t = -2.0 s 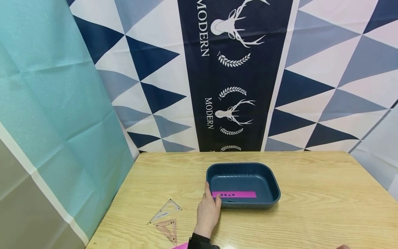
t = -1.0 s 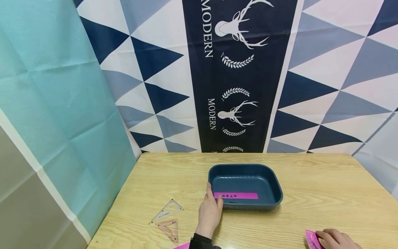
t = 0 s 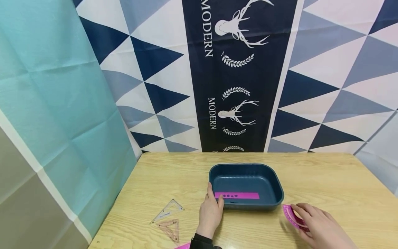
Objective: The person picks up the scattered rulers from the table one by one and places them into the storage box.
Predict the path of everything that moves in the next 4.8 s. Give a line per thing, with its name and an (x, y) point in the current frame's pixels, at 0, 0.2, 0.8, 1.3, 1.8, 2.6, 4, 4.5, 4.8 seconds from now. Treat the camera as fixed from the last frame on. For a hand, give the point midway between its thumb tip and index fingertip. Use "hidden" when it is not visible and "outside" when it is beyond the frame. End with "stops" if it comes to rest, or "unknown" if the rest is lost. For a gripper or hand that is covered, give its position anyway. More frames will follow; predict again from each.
pink protractor: (292, 217) (289, 214) (279, 207) (267, 202) (260, 198) (254, 194) (244, 189) (242, 188) (240, 189)
right hand: (299, 220) (295, 216) (284, 209) (275, 203) (268, 200) (261, 196) (253, 190) (250, 190) (249, 191)

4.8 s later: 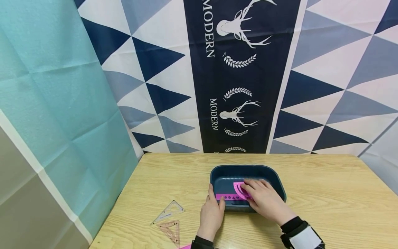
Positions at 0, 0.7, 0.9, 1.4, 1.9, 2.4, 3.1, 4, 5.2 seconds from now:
pink protractor: (242, 191) (242, 192) (242, 192) (243, 187) (250, 188) stops
right hand: (251, 193) (249, 196) (249, 197) (252, 197) (263, 195) (279, 191) (287, 190) (291, 193) (290, 193)

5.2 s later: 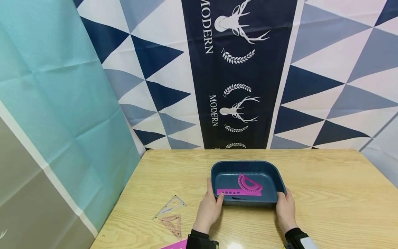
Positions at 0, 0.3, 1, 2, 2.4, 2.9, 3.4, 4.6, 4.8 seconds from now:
clear triangle ruler: (172, 206) (172, 206) (172, 206) (172, 206) (178, 202) (178, 201) (180, 201) (185, 193) (189, 187)
left hand: (222, 185) (216, 185) (201, 191) (185, 197) (181, 199) (181, 199) (186, 202) (191, 191) (194, 186)

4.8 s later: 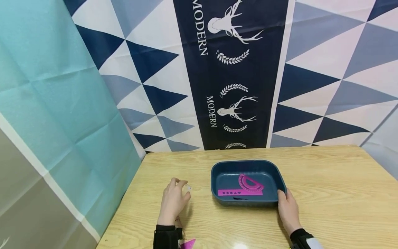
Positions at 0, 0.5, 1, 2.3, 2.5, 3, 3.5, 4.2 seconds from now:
clear triangle ruler: (187, 189) (202, 185) (216, 186) (246, 192) (248, 192) (249, 186) (247, 183) (247, 183)
left hand: (194, 187) (209, 183) (224, 183) (253, 192) (254, 193) (253, 192) (214, 186) (184, 220)

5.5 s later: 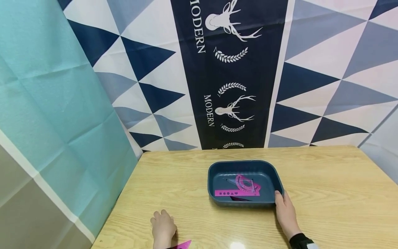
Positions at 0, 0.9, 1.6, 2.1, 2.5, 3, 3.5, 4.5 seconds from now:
translucent brownish-pink triangle ruler: (175, 233) (176, 231) (173, 213) (179, 198) (187, 192) (208, 191) (224, 193) (236, 198)
left hand: (176, 222) (175, 219) (180, 205) (187, 192) (195, 188) (210, 188) (224, 190) (235, 195)

